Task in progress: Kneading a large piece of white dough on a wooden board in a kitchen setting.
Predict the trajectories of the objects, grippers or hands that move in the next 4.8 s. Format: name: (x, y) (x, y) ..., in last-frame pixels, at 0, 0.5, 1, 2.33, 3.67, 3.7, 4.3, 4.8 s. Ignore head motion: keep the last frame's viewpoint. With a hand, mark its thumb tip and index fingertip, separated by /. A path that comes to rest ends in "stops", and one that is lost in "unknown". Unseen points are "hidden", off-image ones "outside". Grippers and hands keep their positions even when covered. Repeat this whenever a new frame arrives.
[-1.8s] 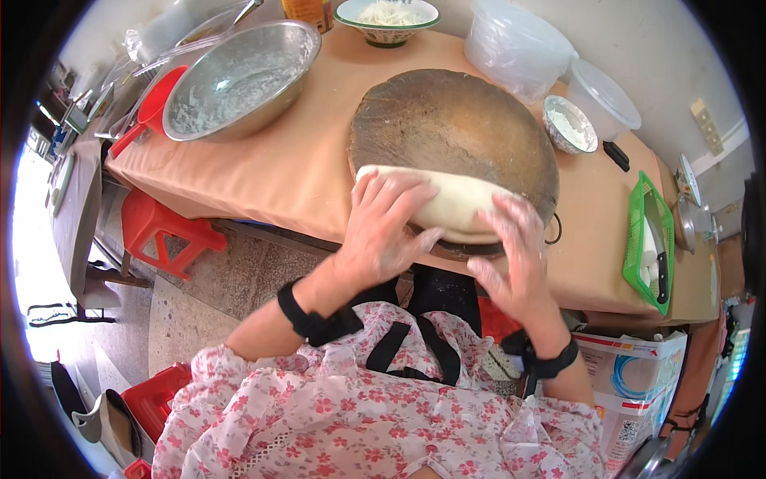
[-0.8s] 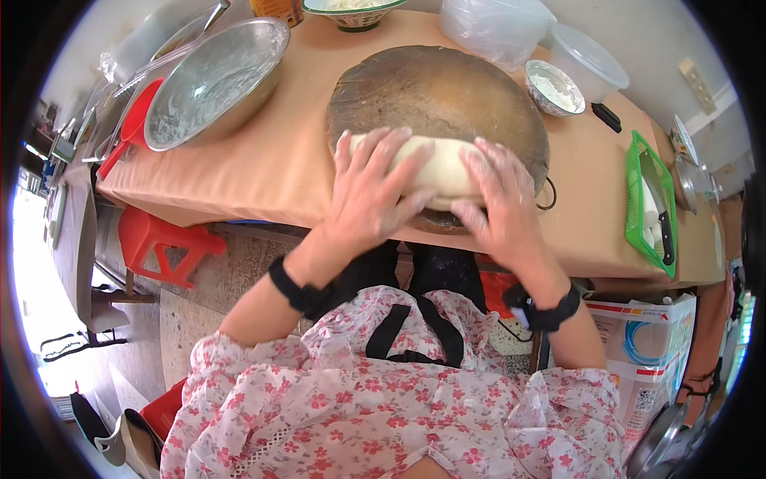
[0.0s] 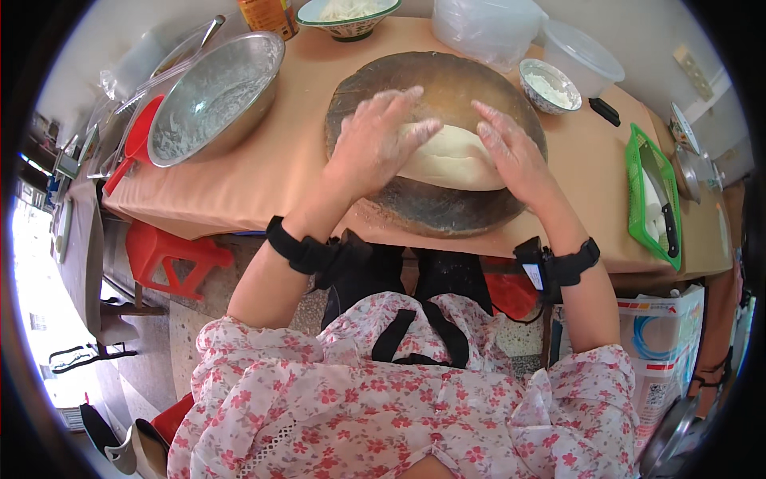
large piece of white dough: (439, 157) (424, 207) (431, 163) (477, 168) (465, 171) (463, 171) (432, 204) (456, 156)
left hand: (435, 133)/(418, 94) (434, 246)/(428, 189) (443, 162)/(428, 121) (470, 223)/(466, 144) (458, 172)/(479, 129) (471, 164)/(485, 118) (462, 258)/(466, 212) (477, 148)/(457, 120)
right hand: (478, 127)/(474, 107) (449, 244)/(455, 197) (458, 161)/(465, 133) (505, 109)/(499, 108) (516, 135)/(512, 136) (513, 125)/(508, 129) (469, 250)/(483, 205) (493, 139)/(494, 134)

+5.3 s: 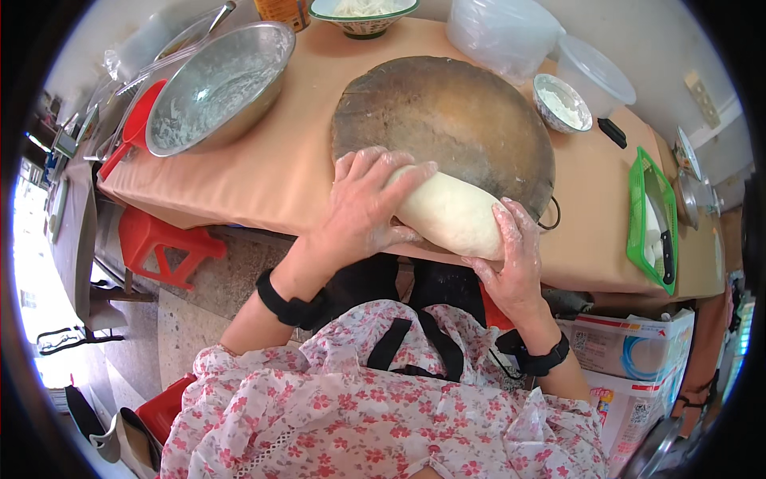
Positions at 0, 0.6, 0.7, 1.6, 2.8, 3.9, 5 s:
large piece of white dough: (438, 207) (440, 154) (447, 158) (425, 160) (428, 166) (436, 164) (442, 161)
left hand: (409, 230)/(433, 171) (404, 166)/(423, 110) (420, 175)/(432, 119) (449, 180)/(445, 135) (427, 196)/(390, 140) (450, 227)/(431, 143) (465, 237)/(480, 178)
right hand: (469, 258)/(496, 208) (479, 207)/(492, 155) (484, 207)/(496, 157) (441, 198)/(453, 140) (450, 220)/(462, 156) (497, 90)/(456, 96) (467, 89)/(441, 100)

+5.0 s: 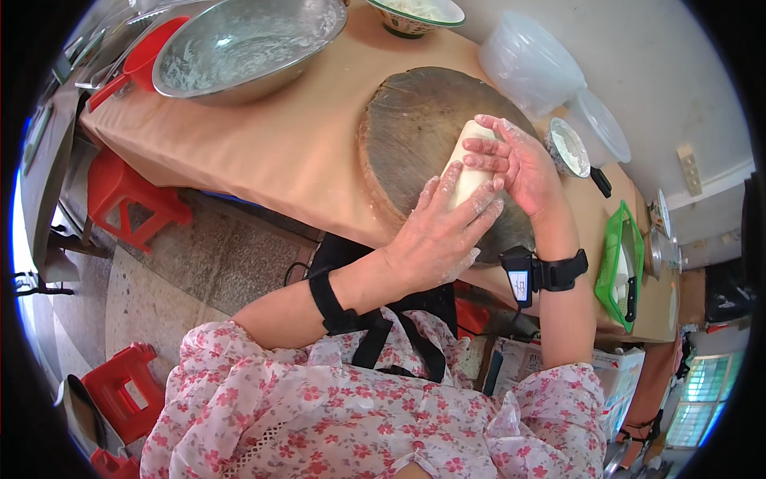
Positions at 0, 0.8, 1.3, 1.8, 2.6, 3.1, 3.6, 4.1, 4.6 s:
large piece of white dough: (466, 177) (464, 177) (461, 177) (458, 192) (469, 182) (461, 171) (468, 187) (465, 201) (466, 200)
left hand: (467, 252)/(498, 201) (464, 254)/(497, 207) (458, 253)/(495, 209) (432, 237)/(478, 202) (477, 179)/(478, 145) (484, 160)/(467, 134) (471, 205)/(478, 162) (458, 228)/(473, 190) (458, 224)/(475, 187)
right hand: (508, 119)/(476, 120) (498, 123)/(476, 118) (459, 121)/(454, 105) (475, 141)/(474, 149) (487, 171)/(485, 150) (491, 156)/(483, 150) (483, 199)/(495, 169) (469, 226)/(496, 199) (469, 223)/(496, 196)

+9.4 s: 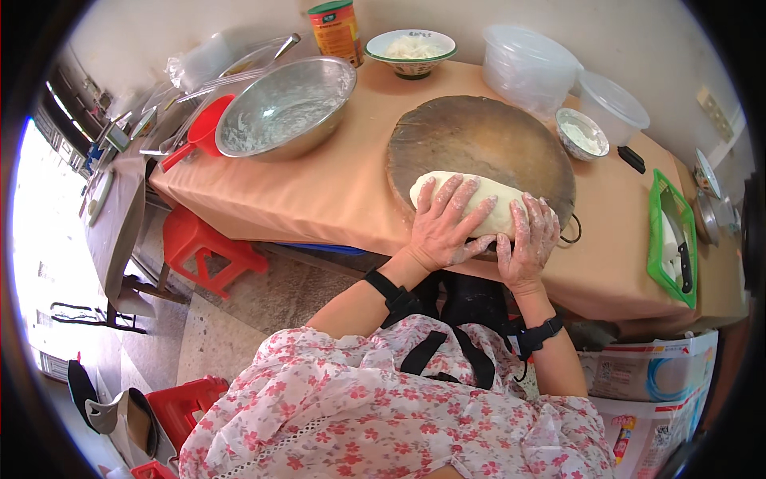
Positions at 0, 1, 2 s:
large piece of white dough: (481, 206) (488, 177) (491, 175)
left hand: (488, 239)/(491, 199) (498, 163)/(488, 149) (497, 144)/(490, 139)
right hand: (499, 234)/(513, 203) (511, 164)/(510, 154) (505, 149)/(506, 144)

